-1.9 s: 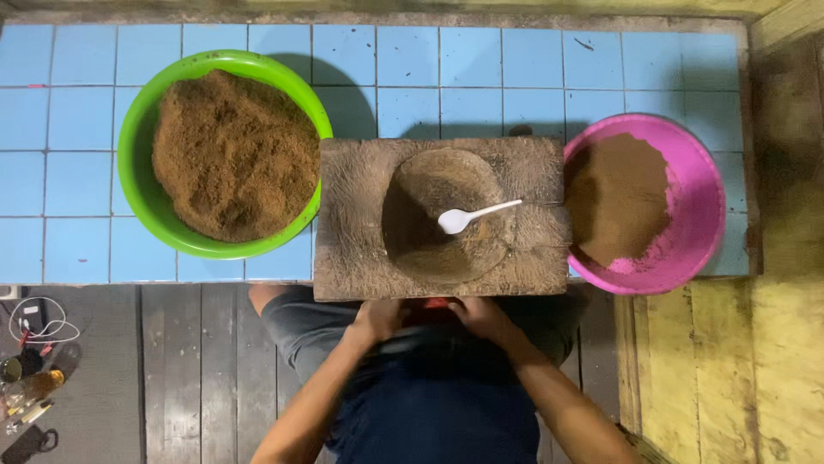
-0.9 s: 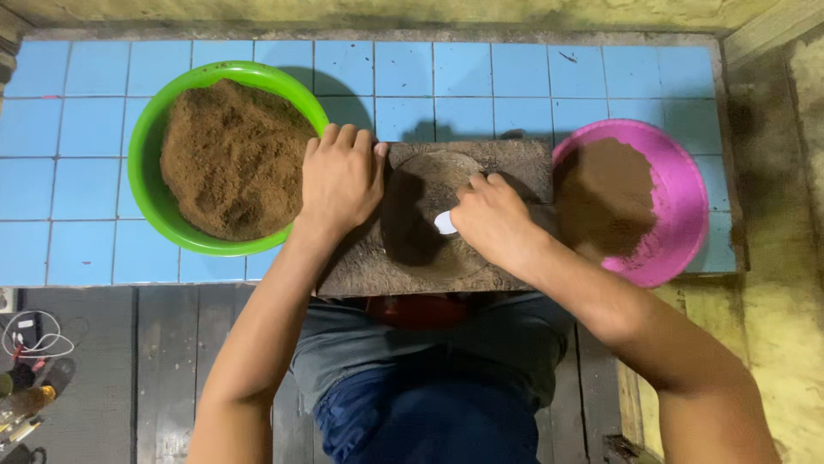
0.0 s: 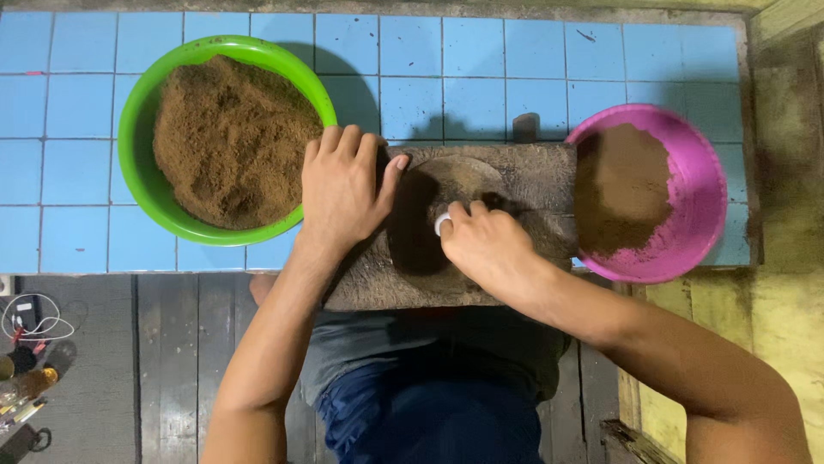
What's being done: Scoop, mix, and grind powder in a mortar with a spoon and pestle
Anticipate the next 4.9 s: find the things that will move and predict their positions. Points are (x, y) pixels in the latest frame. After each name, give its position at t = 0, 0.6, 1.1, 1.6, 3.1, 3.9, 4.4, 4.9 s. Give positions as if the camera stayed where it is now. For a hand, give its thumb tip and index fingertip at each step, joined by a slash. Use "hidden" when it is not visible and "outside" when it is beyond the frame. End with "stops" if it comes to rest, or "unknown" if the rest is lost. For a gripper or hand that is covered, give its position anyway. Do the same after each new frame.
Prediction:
white plastic spoon: (442, 223) (420, 251) (425, 259) (435, 237) (448, 234) (441, 214) (428, 211) (438, 233)
right hand: (459, 232)/(461, 235) (442, 268)/(446, 273) (452, 273)/(453, 277) (463, 247)/(461, 251) (471, 240)/(472, 246) (460, 215)/(463, 222) (453, 217)/(449, 221) (460, 243)/(459, 246)

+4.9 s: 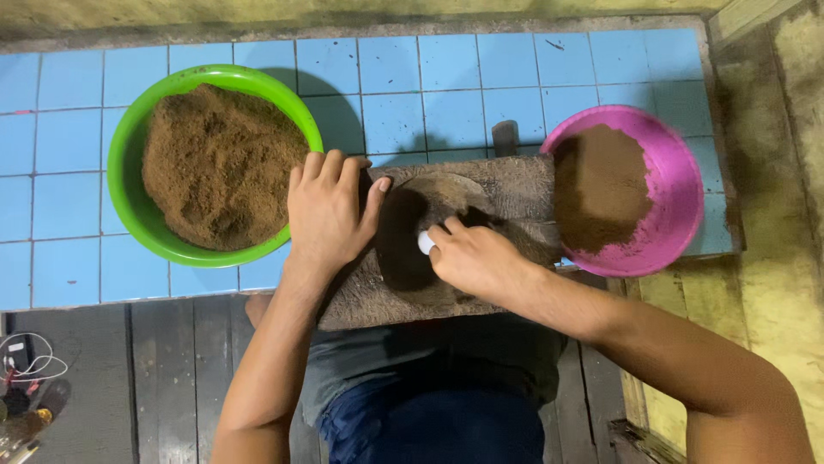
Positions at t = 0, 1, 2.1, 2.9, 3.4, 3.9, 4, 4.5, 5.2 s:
white plastic spoon: (426, 241) (429, 230) (439, 242) (440, 247) (463, 216) (575, 178) (613, 171) (679, 202) (669, 174)
rectangular wooden mortar: (436, 241) (435, 241) (435, 241) (434, 233) (433, 210) stops
left hand: (389, 183)/(367, 169) (388, 184)/(366, 169) (389, 181)/(367, 168) (384, 171)/(361, 162) (377, 140)/(365, 115) (462, 145)/(517, 119) (505, 134)/(559, 115) (668, 121)/(646, 145) (441, 90)/(438, 72)
right hand: (448, 250)/(447, 253) (449, 232)/(454, 233) (469, 256)/(467, 254) (468, 251)/(464, 252) (492, 216)/(487, 217) (612, 185)/(595, 176) (653, 174)/(630, 169) (704, 218)/(695, 210) (706, 191)/(695, 173)

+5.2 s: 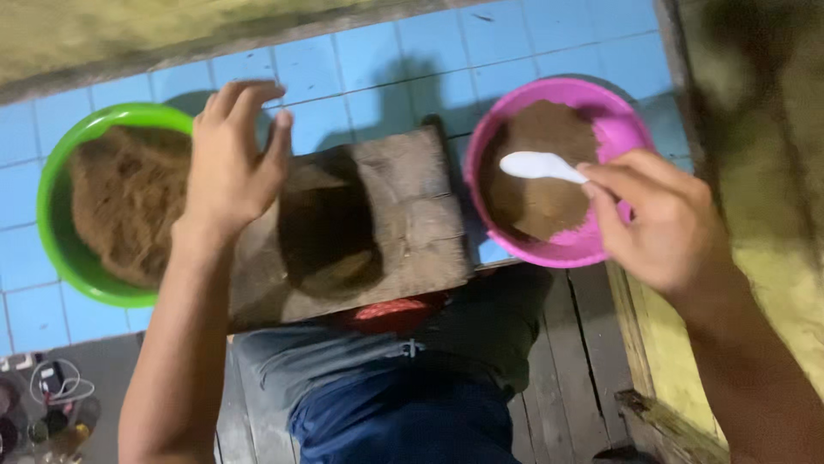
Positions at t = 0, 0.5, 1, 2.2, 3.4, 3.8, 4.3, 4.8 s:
white plastic spoon: (554, 168) hidden hidden (338, 267) (365, 233) (425, 229) (352, 256) (324, 268)
rectangular wooden mortar: (337, 229) (335, 237) (329, 258) (333, 261) stops
left hand: (285, 114)/(283, 93) (241, 184)/(246, 174) (236, 206)/(237, 188) stops
right hand: (592, 183)/(580, 164) (388, 228)/(395, 243) (386, 256)/(397, 273) (363, 277)/(379, 290) (387, 249)/(391, 255) (377, 248)/(378, 258) (366, 254)/(368, 256) (331, 259)/(336, 265)

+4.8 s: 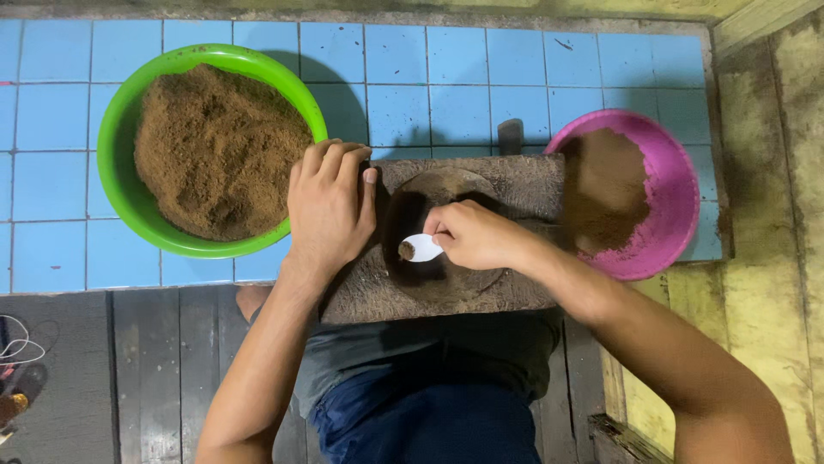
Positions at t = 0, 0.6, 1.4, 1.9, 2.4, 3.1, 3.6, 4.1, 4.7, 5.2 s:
white plastic spoon: (425, 246) (480, 201) (697, 201) (684, 208) (558, 189) (428, 221) (433, 226) (432, 240) (434, 217) (439, 222)
rectangular wooden mortar: (442, 238) (444, 209) (444, 209) (444, 209) (448, 209) (445, 232) (446, 238) stops
left hand: (371, 171)/(368, 155) (386, 115)/(392, 95) (678, 105)/(679, 123) (653, 138)/(670, 111) (367, 133)/(351, 149) (366, 157)/(361, 162) (366, 160)/(361, 167) stops
right hand: (437, 238)/(434, 245) (496, 192)/(482, 197) (715, 204)/(697, 193) (701, 220)/(691, 209) (585, 202)/(560, 183) (447, 225)/(451, 230) (447, 237)/(450, 242) (446, 250)/(449, 255) (453, 228)/(458, 235) (457, 235)/(461, 238)

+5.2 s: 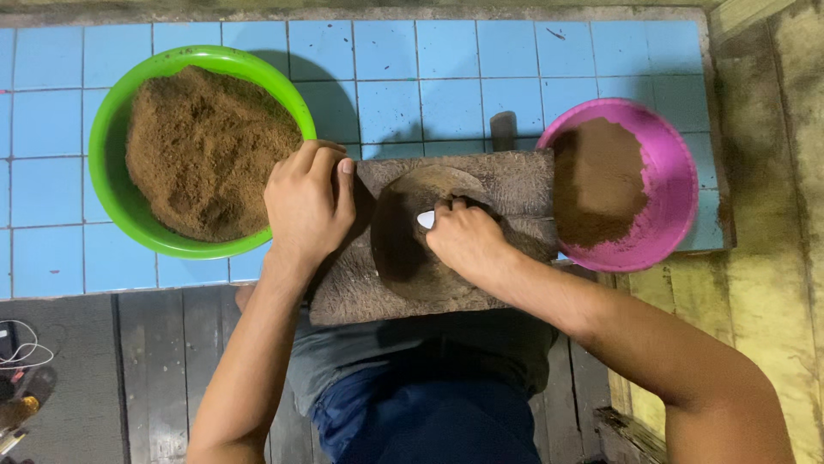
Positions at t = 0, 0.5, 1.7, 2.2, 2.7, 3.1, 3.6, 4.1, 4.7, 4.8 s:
white plastic spoon: (427, 219) (428, 240) (470, 192) (644, 162) (658, 216) (693, 186) (470, 220) (427, 244) (412, 253) (413, 256)
rectangular wooden mortar: (431, 236) (431, 238) (434, 204) (434, 204) (434, 204) (434, 204) (438, 212) (430, 229) stops
left hand: (347, 159)/(346, 169) (347, 163)/(345, 171) (348, 113)/(367, 159) (562, 95)/(609, 115) (645, 155)/(638, 173) (543, 74)/(553, 54) (373, 131)/(358, 160) (370, 147)/(366, 157) stops
right hand: (446, 232)/(451, 235) (456, 250)/(458, 253) (497, 198)/(475, 195) (678, 177)/(640, 171) (686, 238)/(663, 218) (716, 201)/(704, 176) (515, 230)/(513, 238) (466, 259)/(471, 272) (450, 276)/(445, 282) (453, 275)/(447, 281)

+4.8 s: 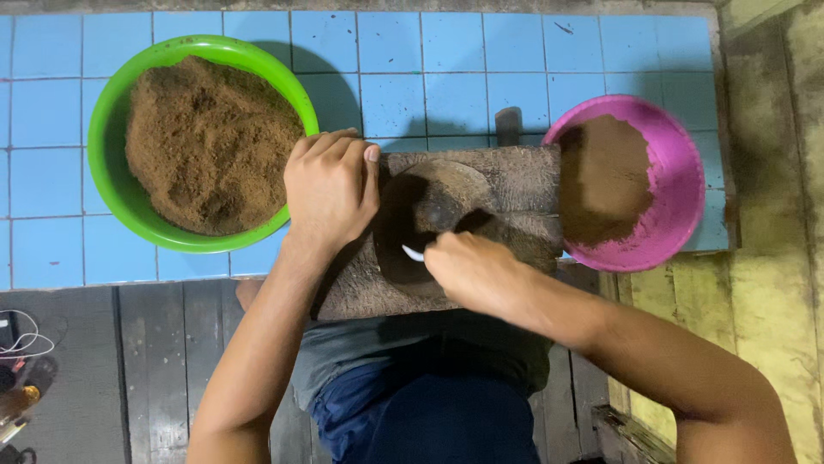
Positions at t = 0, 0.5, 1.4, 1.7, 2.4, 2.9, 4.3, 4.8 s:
white plastic spoon: (415, 254) (405, 258) (435, 240) (432, 231) (425, 211) (414, 216) (435, 209) (433, 218)
right hand: (455, 274)/(448, 280) (442, 279)/(429, 285) (479, 260)/(482, 266) (452, 241)/(456, 253) (444, 221)/(446, 225) (434, 224)/(433, 227) (455, 222)/(456, 230) (454, 222)/(460, 231)

